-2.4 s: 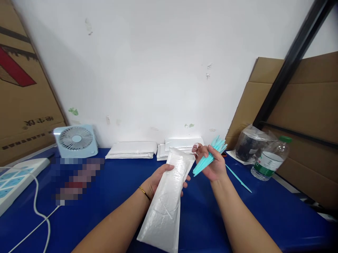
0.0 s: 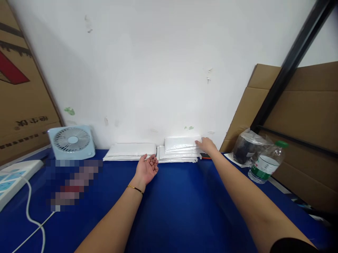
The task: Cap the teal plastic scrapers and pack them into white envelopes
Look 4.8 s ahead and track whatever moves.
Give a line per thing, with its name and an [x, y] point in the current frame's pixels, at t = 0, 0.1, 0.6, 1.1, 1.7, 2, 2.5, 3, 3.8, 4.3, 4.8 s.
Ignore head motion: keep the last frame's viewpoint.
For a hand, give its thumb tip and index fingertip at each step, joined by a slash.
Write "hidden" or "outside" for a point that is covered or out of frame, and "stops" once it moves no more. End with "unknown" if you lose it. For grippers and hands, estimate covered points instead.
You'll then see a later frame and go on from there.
white padded envelope: [132, 148] [132, 148] [130, 148] [159, 156] [165, 155] [160, 151] [167, 159] [253, 151] [231, 179] stops
pile of teal scrapers: hidden hidden hidden hidden [210, 177] [203, 183] [203, 183] [197, 174] [185, 188] stops
teal plastic scraper: hidden hidden hidden hidden hidden hidden hidden hidden [178, 175] [172, 170] [174, 168]
left hand: [148, 154]/[154, 154] [145, 157]/[148, 157] [138, 153]/[140, 153] [157, 148]/[151, 142] [166, 149]/[163, 144] [160, 146]/[159, 139] [158, 151]/[164, 145] [201, 183]/[194, 165] [169, 173]/[169, 172] [163, 171]/[162, 172] [170, 169]/[168, 167]
right hand: [196, 137]/[199, 137] [190, 138]/[194, 133] [155, 151]/[152, 150] [186, 161]/[179, 159] [201, 158]/[201, 164] [202, 159]/[202, 167] [198, 158]/[191, 159] [266, 171]/[271, 167] [189, 172]/[188, 171] [184, 170]/[184, 169] [188, 170]/[187, 169]

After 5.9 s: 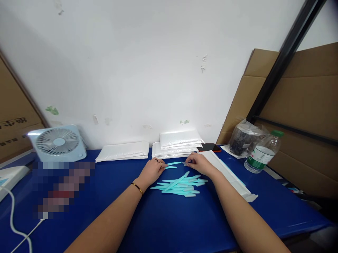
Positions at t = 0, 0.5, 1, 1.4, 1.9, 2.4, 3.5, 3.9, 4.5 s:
left hand: [165, 168]/[168, 167] [170, 165]/[169, 166] [165, 167]/[164, 166] [169, 165]/[170, 162] [164, 167]/[165, 163] [169, 171]/[167, 171] [166, 166]/[166, 169] [174, 179]/[172, 177] [164, 166]/[163, 168]
right hand: [187, 165]/[186, 164] [187, 176]/[187, 174] [191, 167]/[190, 166] [193, 177]/[193, 176] [190, 170]/[190, 168] [188, 171]/[188, 170] [188, 168]/[187, 169] [192, 184]/[191, 181] [189, 168]/[189, 168]

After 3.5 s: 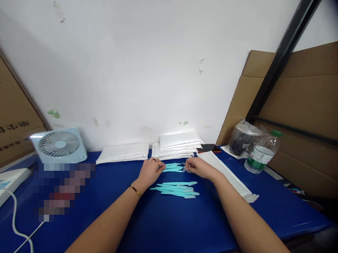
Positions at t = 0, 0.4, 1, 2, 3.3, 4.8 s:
left hand: [165, 167]/[165, 170] [174, 180]/[172, 178] [163, 167]/[162, 169] [167, 179]/[164, 180] [170, 188]/[168, 186] [177, 207]/[176, 199]
right hand: [188, 169]/[187, 170] [192, 185]/[191, 182] [188, 169]/[188, 169] [184, 181]/[185, 182] [185, 191]/[184, 184] [190, 170]/[190, 170]

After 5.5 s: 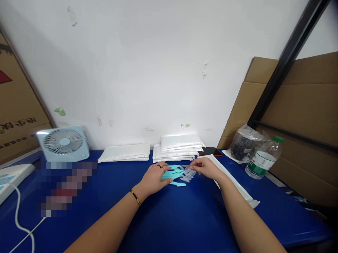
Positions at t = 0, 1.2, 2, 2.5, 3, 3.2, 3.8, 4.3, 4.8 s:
pile of teal scrapers: [173, 174] [172, 188] stops
clear plastic cap: hidden hidden hidden [183, 169] [185, 164] [183, 162] [178, 166] hidden hidden
left hand: [172, 180]/[171, 170] [161, 170]/[161, 172] [163, 168]/[164, 169] [166, 175]/[166, 175] [161, 166]/[163, 169] [160, 165]/[161, 168] [163, 166]/[164, 169] [169, 182]/[167, 180] [166, 171]/[164, 174]
right hand: [191, 168]/[190, 168] [187, 164]/[187, 165] [183, 169]/[182, 170] [184, 170]/[186, 169] [185, 164]/[186, 165] [185, 165]/[186, 163] [179, 170]/[180, 168] [189, 182]/[189, 180] [188, 167]/[188, 164]

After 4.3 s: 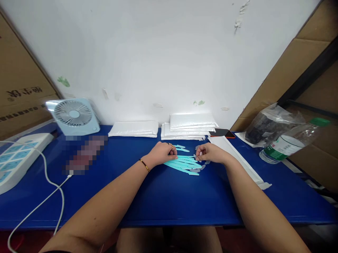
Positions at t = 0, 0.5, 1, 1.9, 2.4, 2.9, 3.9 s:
left hand: [177, 158]/[175, 157] [175, 148]/[173, 151] [172, 144]/[170, 148] [172, 146]/[171, 146] [175, 151]/[173, 155] [174, 147]/[172, 150] [177, 158]/[176, 158]
right hand: [197, 160]/[198, 158] [199, 146]/[198, 143] [198, 146]/[199, 145] [195, 152]/[195, 151] [196, 147]/[195, 144] [202, 139]/[206, 142] [200, 153]/[197, 152]

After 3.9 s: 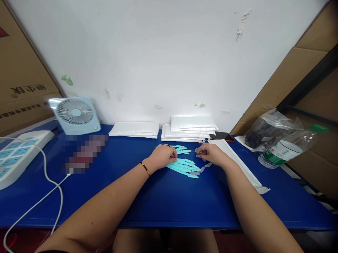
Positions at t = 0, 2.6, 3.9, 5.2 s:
right hand: [200, 155]/[197, 154] [202, 153]/[194, 152] [196, 156]/[194, 155] [207, 160]/[204, 158]

